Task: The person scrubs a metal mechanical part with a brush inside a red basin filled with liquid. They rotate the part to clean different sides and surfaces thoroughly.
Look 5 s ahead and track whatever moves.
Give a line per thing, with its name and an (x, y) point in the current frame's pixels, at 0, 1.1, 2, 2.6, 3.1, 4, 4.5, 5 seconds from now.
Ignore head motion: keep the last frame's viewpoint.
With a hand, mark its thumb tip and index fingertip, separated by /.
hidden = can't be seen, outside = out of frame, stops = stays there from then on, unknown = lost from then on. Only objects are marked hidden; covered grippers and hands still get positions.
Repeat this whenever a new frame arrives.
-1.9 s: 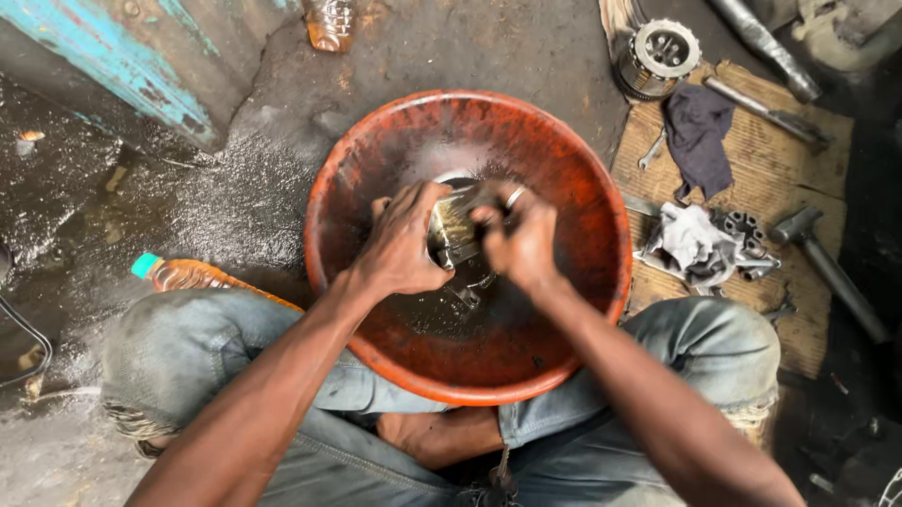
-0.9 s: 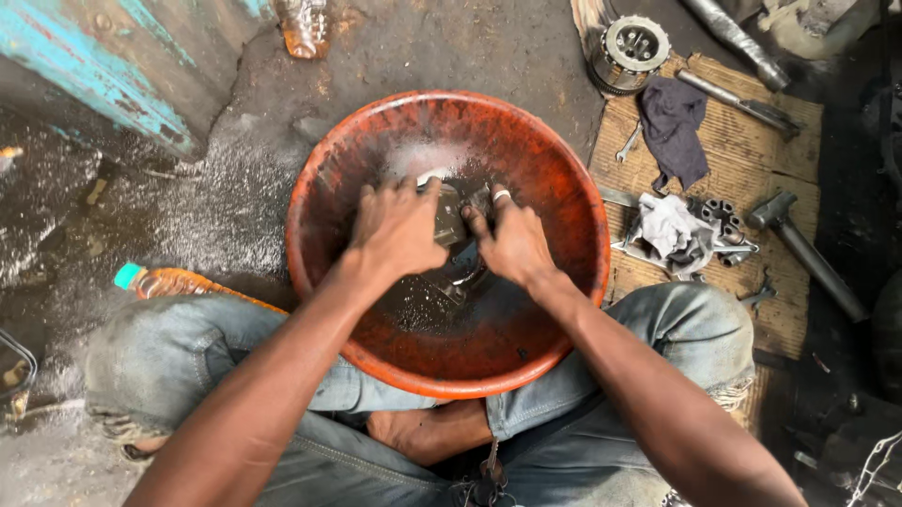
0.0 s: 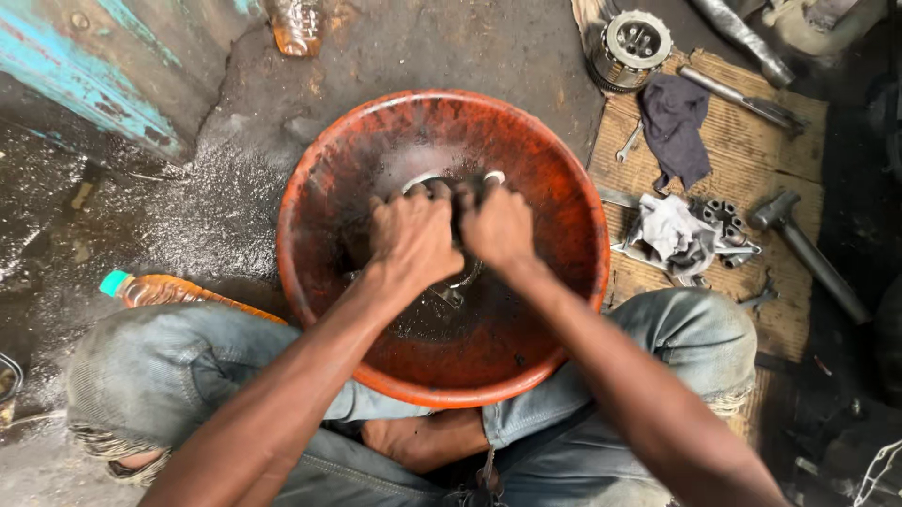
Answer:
ribbed metal engine cover: (444, 218) (441, 221) (443, 224) (437, 220) (433, 250) (431, 243) (439, 248) (438, 232)
flat metal-handled scrubbing tool: (464, 201) (470, 222) (473, 219) (466, 203) (474, 208) (435, 229) (477, 188) (496, 198)
left hand: (439, 252)/(430, 196) (448, 244)/(431, 200) (434, 253)/(428, 202) (429, 243)/(423, 207) (396, 290)/(426, 202) (449, 236)/(437, 198) (417, 224)/(414, 174) (408, 243)/(428, 202)
right hand: (466, 192)/(482, 199) (466, 224)/(482, 220) (472, 220)/(489, 208) (472, 211)/(484, 208) (490, 214)/(493, 202) (474, 235)/(456, 227) (486, 196)/(483, 191) (494, 203)/(502, 202)

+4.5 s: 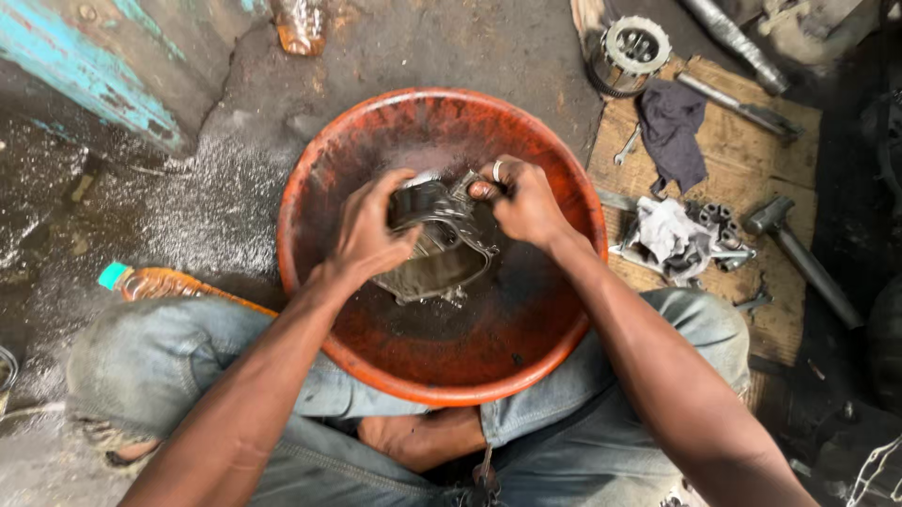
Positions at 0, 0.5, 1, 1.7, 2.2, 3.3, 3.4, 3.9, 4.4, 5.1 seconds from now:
ribbed metal engine cover: (434, 245) (434, 228) (412, 235) (424, 239) (413, 240) (422, 243) stops
flat metal-handled scrubbing tool: (472, 187) (491, 199) (494, 212) (490, 190) (506, 231) (483, 220) (486, 231) (458, 222) (455, 213) (456, 214)
left hand: (414, 221)/(411, 172) (404, 240)/(424, 198) (393, 233)/(379, 171) (369, 238)/(420, 197) (375, 211)/(422, 164) (390, 211)/(435, 175) (390, 209)/(433, 174) stops
right hand: (481, 194)/(478, 190) (489, 204)/(497, 203) (497, 238)/(510, 219) (500, 207)/(508, 196) (496, 239)/(489, 220) (473, 226)/(460, 218) (480, 234)/(470, 227) (448, 221)/(452, 222) (454, 221)/(449, 218) (460, 222)/(459, 216)

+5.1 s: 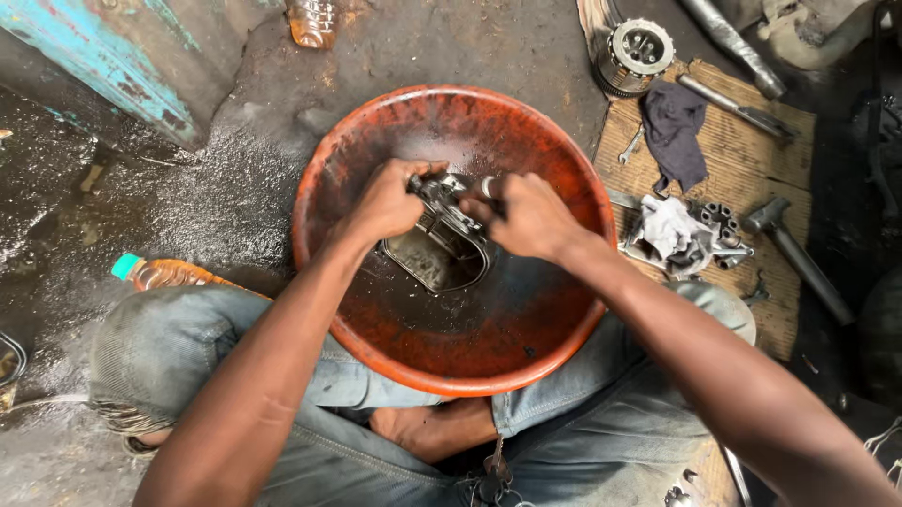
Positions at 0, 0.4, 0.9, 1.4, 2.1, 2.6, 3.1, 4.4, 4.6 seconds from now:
flat metal-handled scrubbing tool: (476, 201) (480, 208) (478, 202) (503, 218) (485, 201) (481, 186) (480, 180) (484, 178) (494, 178)
left hand: (412, 198)/(444, 163) (411, 197)/(446, 160) (413, 198)/(444, 160) (410, 207)/(438, 165) (411, 208)/(437, 176) (424, 207)/(431, 185) (422, 208)/(432, 187) (428, 214)/(432, 203) (430, 213)/(435, 201)
right hand: (480, 209)/(479, 204) (477, 211)/(472, 207) (470, 197)/(467, 190) (498, 217)/(492, 197) (485, 194)/(487, 191) (478, 180)/(497, 183) (478, 180)/(488, 177) (483, 179)/(475, 174) (495, 182)/(482, 174)

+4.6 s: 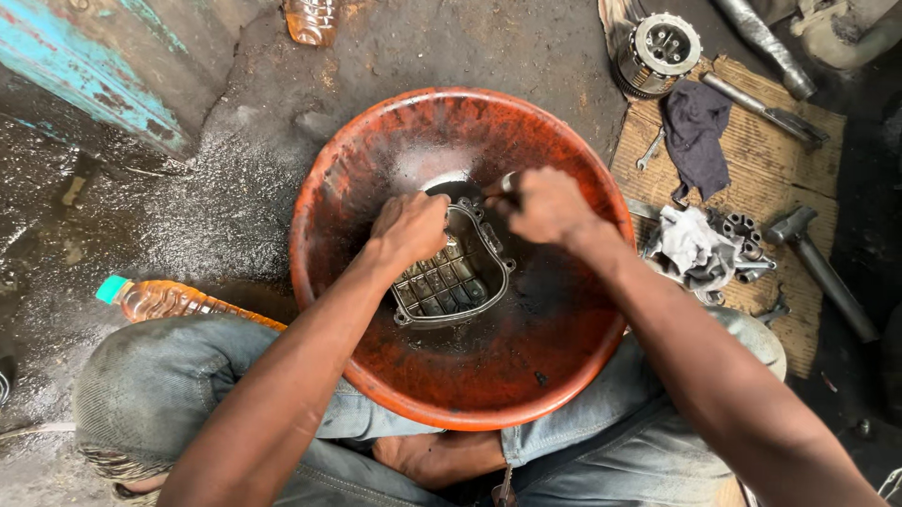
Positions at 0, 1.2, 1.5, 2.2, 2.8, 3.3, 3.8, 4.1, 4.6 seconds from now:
ribbed metal engine cover: (448, 268) (449, 271) (452, 275) (449, 275) (436, 287) (456, 301) (464, 274) (462, 264) (462, 265)
flat metal-handled scrubbing tool: (502, 199) (486, 215) (481, 206) (499, 193) (487, 216) (542, 248) (525, 155) (524, 147) (496, 183)
left hand: (432, 233)/(438, 219) (429, 233)/(430, 226) (430, 235)/(432, 229) (431, 236)/(435, 224) (426, 245)/(470, 243) (500, 317)/(498, 262) (473, 265)/(478, 217) (473, 247)/(473, 206) (473, 246)/(471, 220)
right hand: (503, 203)/(489, 193) (482, 208)/(503, 211) (476, 202)/(498, 202) (485, 194)/(507, 194) (495, 234)/(502, 217) (527, 219)/(507, 205) (513, 192)/(503, 190) (495, 178)/(500, 173) (493, 197)/(482, 198)

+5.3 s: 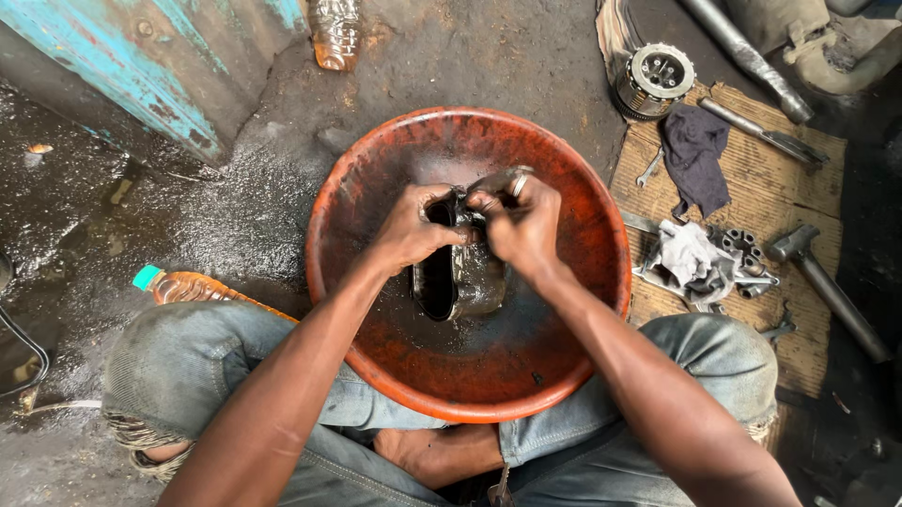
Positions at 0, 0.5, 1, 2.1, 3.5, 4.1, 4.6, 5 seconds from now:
flat metal-handled scrubbing tool: (493, 184) (491, 162) (483, 165) (508, 173) (488, 201) (487, 213) (488, 220) (487, 208)
left hand: (471, 241)/(471, 213) (481, 246)/(476, 219) (473, 240)/(462, 220) (458, 234)/(454, 197) (464, 221)/(454, 189) (462, 216)/(458, 196) (453, 208)/(450, 186) (454, 214)/(453, 194)
right hand: (487, 193)/(483, 192) (480, 197)/(480, 199) (484, 201)/(479, 199) (486, 203)/(491, 204) (498, 208)/(501, 196) (494, 224)/(497, 220) (491, 213)/(491, 220) (496, 215)/(498, 209)

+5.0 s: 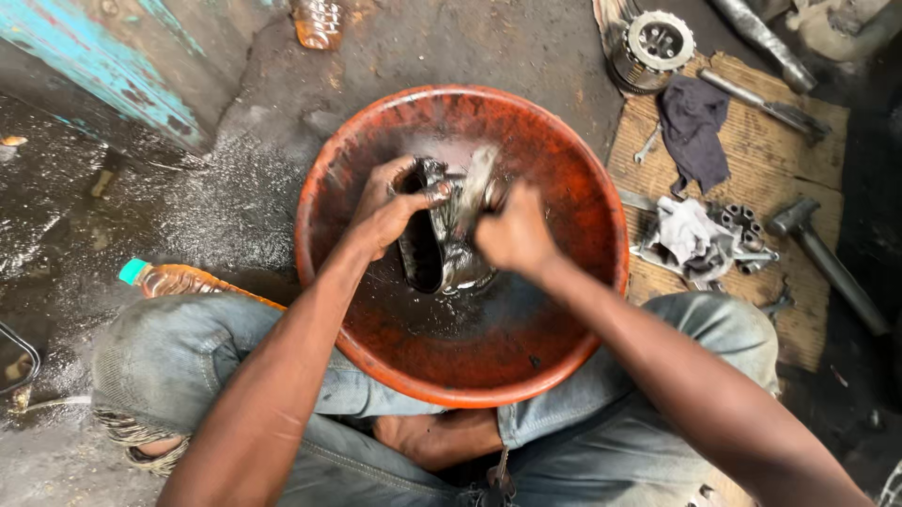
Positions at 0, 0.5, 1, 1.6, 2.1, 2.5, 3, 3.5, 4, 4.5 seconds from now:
flat metal-handled scrubbing tool: (475, 190) (475, 189) (501, 195) (511, 192) (508, 183) (511, 167) (526, 165) (526, 167) (501, 173) (476, 190)
left hand: (441, 197)/(439, 176) (436, 194)/(439, 173) (439, 191)/(438, 175) (474, 251)/(454, 153) (461, 212)/(420, 138) (463, 205)/(431, 149) (447, 187)/(387, 145) (448, 179)/(386, 135) (440, 182)/(405, 143) (433, 178)/(412, 143)
right hand: (484, 197)/(486, 191) (479, 218)/(465, 212) (486, 229)/(480, 227) (487, 224)/(492, 217) (484, 200)/(490, 209) (491, 183)/(503, 198) (497, 192)/(499, 198) (486, 189)/(491, 196) (475, 189)/(475, 188) (473, 206)/(461, 203)

